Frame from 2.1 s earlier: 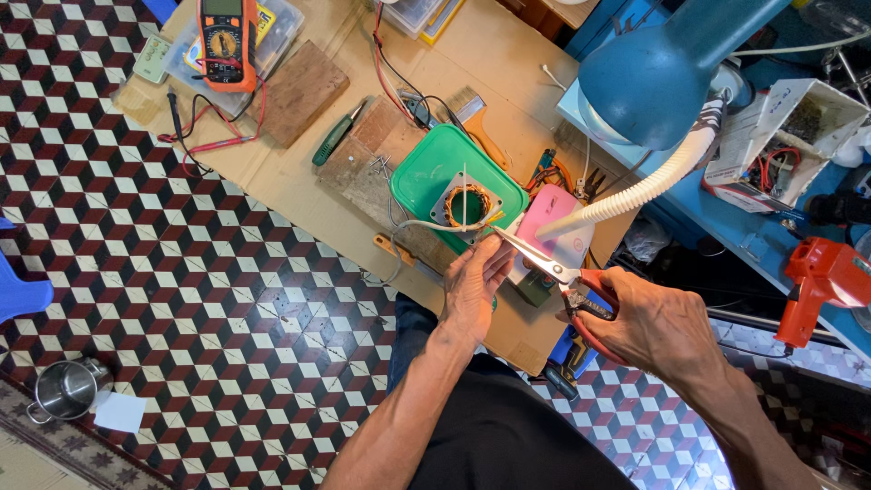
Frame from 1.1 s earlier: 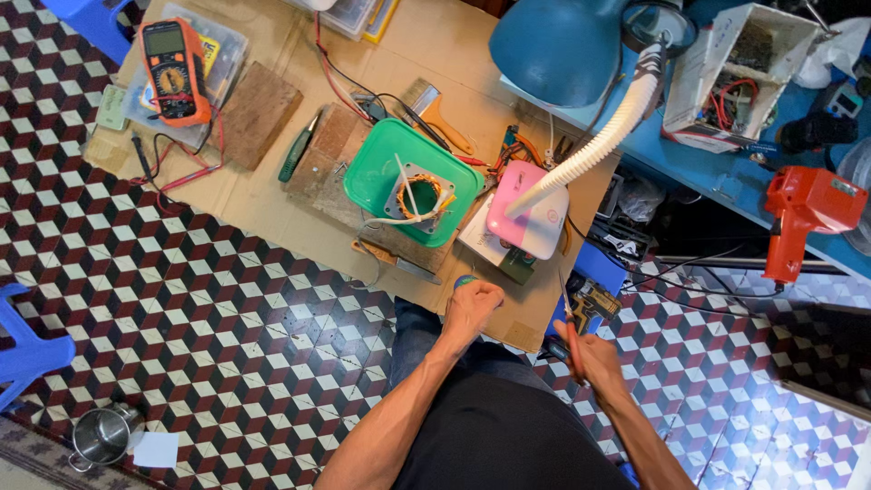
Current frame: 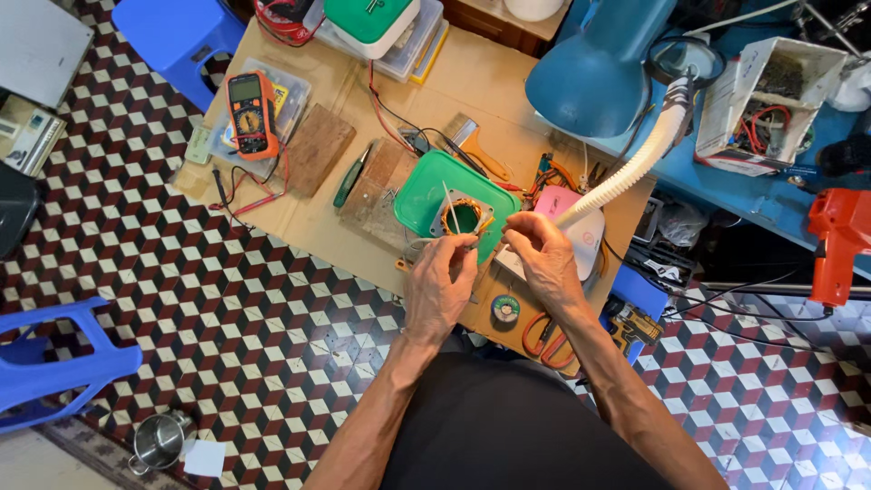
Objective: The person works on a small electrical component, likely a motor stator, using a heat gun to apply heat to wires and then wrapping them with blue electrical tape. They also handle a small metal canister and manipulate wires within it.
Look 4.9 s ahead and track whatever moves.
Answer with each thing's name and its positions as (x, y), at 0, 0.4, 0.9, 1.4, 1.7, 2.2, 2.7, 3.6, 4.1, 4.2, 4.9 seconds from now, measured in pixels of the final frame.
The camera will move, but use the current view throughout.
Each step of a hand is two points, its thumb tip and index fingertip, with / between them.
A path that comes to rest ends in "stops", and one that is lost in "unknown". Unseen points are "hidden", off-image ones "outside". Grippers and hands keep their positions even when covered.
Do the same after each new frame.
red-orange soldering gun: (844, 225) (844, 225) (844, 225) (844, 225) (844, 225) (844, 225) outside outside outside stops
left hand: (475, 251)/(471, 238) (463, 234)/(457, 217) (461, 239)/(457, 224) (453, 236)/(448, 220) (452, 238)/(447, 220) (444, 241)/(440, 224) (458, 227)/(436, 195) (631, 301)/(590, 244) (571, 289)/(530, 250) (571, 288)/(530, 250) (567, 294)/(532, 259)
right hand: (511, 234)/(510, 225) (498, 229)/(496, 226) (505, 228)/(504, 228) (497, 234)/(500, 220) (497, 234)/(496, 223) (488, 238)/(491, 229) (812, 282)/(845, 281) outside (853, 105)/(859, 110) (857, 104)/(867, 105) (851, 104)/(851, 106)

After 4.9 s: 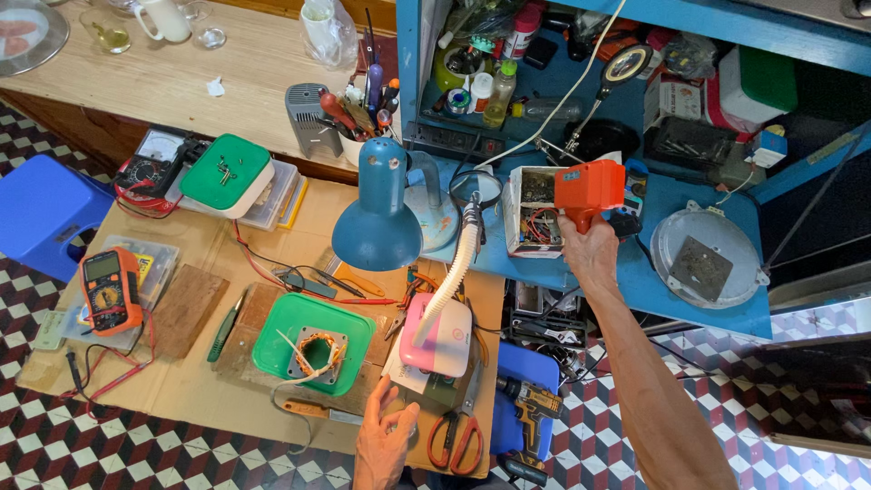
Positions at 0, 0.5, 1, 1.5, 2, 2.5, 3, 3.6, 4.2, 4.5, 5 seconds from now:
blue solder wire spool: (395, 428) (395, 428) (395, 428) (395, 428) (395, 428) (395, 428) (395, 428) (395, 428) (395, 428) (392, 423) (361, 437)
red-orange soldering gun: (589, 188) (635, 229) (596, 206) (607, 209) (608, 212) (613, 217) (611, 330) (521, 408) (525, 423) (528, 441) (460, 416)
left hand: (415, 408)/(386, 379) (415, 415)/(389, 388) (434, 430)/(415, 400) (421, 434)/(401, 407) (433, 427)/(416, 400) (429, 436)/(413, 408) (419, 438)/(410, 415) (423, 446)/(416, 426) (398, 432)/(380, 415) (402, 429)/(381, 414) (329, 435)/(353, 407)
right hand: (561, 218)/(570, 217) (589, 247)/(590, 244) (568, 228)/(577, 234) (574, 230)/(579, 235) (573, 237)/(578, 239) (571, 239)/(577, 234) (565, 334)/(563, 324) (521, 423)/(518, 412) (524, 442)/(524, 437) (526, 462)/(522, 449) (451, 440)/(452, 423)

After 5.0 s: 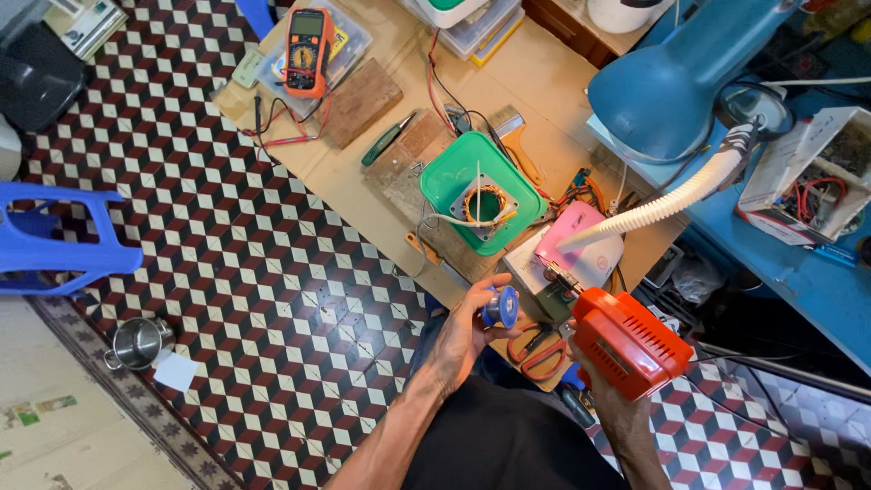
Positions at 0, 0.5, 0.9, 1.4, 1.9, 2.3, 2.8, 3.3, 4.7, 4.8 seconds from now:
blue solder wire spool: (501, 306) (500, 254) (490, 250) (487, 264) (483, 274) (491, 299) (492, 303) (531, 296) (561, 284) (559, 283)
red-orange soldering gun: (627, 343) (601, 343) (601, 327) (582, 303) (577, 345) (575, 359) (557, 345) (549, 338) (566, 341) (566, 341)
left hand: (487, 292)/(506, 277) (509, 274)/(501, 243) (505, 278)/(496, 232) (498, 297)/(501, 260) (476, 259)/(494, 266) (479, 279)/(495, 290) (480, 285)/(494, 294) (521, 285)/(536, 284) (551, 312)/(570, 277) (551, 313)/(568, 278)
right hand: (578, 352)/(582, 337) (549, 333)/(572, 310) (543, 314)/(561, 298) (522, 296)/(533, 281) (565, 355)/(603, 345) (564, 376)/(604, 376) (551, 372)/(586, 367) (569, 335)/(574, 330) (579, 295)/(578, 295) (580, 298)/(579, 296)

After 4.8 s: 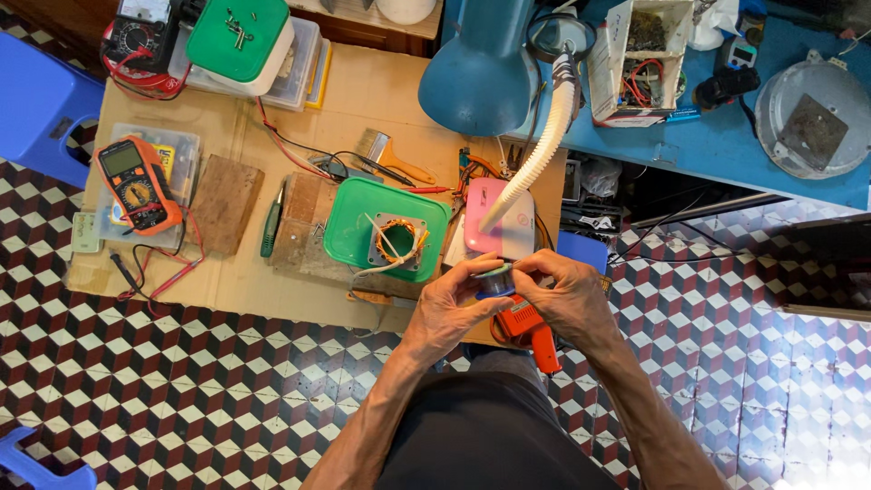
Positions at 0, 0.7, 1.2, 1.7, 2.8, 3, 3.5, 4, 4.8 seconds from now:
blue solder wire spool: (493, 280) (490, 267) (500, 253) (504, 251) (499, 263) (503, 267) (492, 286) (460, 264) (478, 258)
left hand: (501, 306)/(499, 267) (474, 274)/(484, 249) (489, 253)/(502, 241) (494, 248)/(502, 242) (496, 268)/(502, 243) (492, 268)/(502, 243) (487, 296)/(492, 267) (450, 263)/(457, 255) (466, 261)/(472, 246)
right hand: (517, 276)/(516, 274) (563, 263)/(553, 264) (582, 287)/(574, 294) (679, 256)/(658, 260) (745, 243)/(731, 259) (744, 230)/(730, 237) (559, 273)/(558, 268) (609, 252)/(604, 249) (650, 234)/(643, 229)

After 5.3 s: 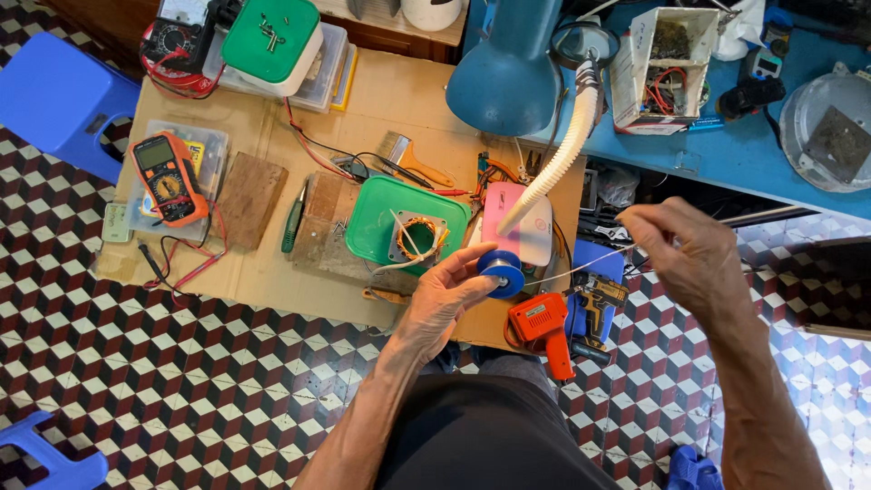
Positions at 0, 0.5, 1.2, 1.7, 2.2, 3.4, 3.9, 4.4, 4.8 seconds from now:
blue solder wire spool: (501, 274) (492, 275) (492, 270) (491, 272) (484, 266) stops
right hand: (629, 226)/(623, 226) (601, 223)/(596, 226) (523, 262)/(523, 270) (514, 264)/(526, 262) (512, 258)/(518, 267) (505, 254)/(514, 259) stops

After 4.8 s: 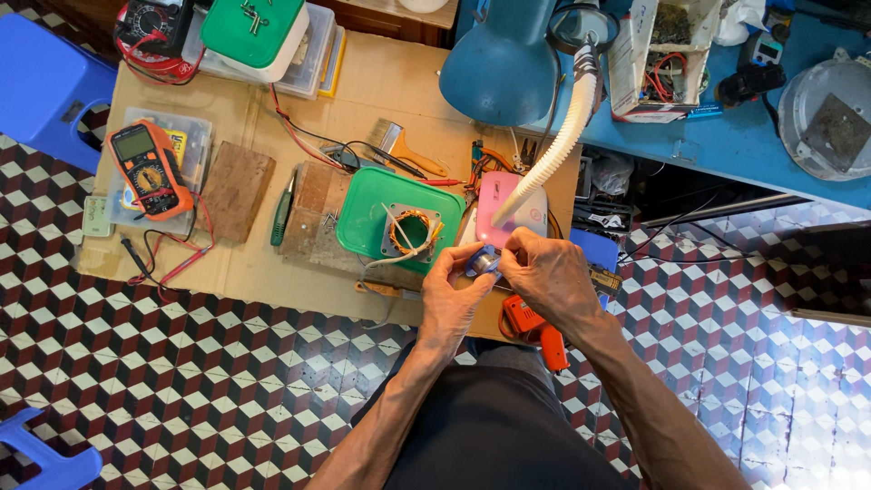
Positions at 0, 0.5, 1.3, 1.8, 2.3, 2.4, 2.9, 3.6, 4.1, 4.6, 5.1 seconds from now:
blue solder wire spool: (482, 261) (482, 263) (480, 265) (476, 259) (488, 265) (488, 265) (487, 267) (487, 268) (497, 287) (533, 331) (474, 309)
left hand: (494, 278)/(483, 247) (495, 278)/(483, 247) (488, 274)/(478, 242) (485, 264)/(466, 237) (492, 280)/(481, 250) (493, 281)/(481, 250) (491, 282)/(480, 252) (489, 286)/(483, 256) (492, 301)/(492, 269) (519, 347)/(529, 314) (476, 317)/(475, 295)
right hand: (503, 253)/(511, 256) (504, 253)/(510, 255) (518, 260)/(524, 250) (505, 282)/(512, 276) (514, 252)/(520, 273) (513, 252)/(521, 272) (510, 256)/(517, 273) (499, 246)/(497, 253) (496, 243)/(497, 259) (567, 150)/(558, 160) (530, 266)/(522, 268)

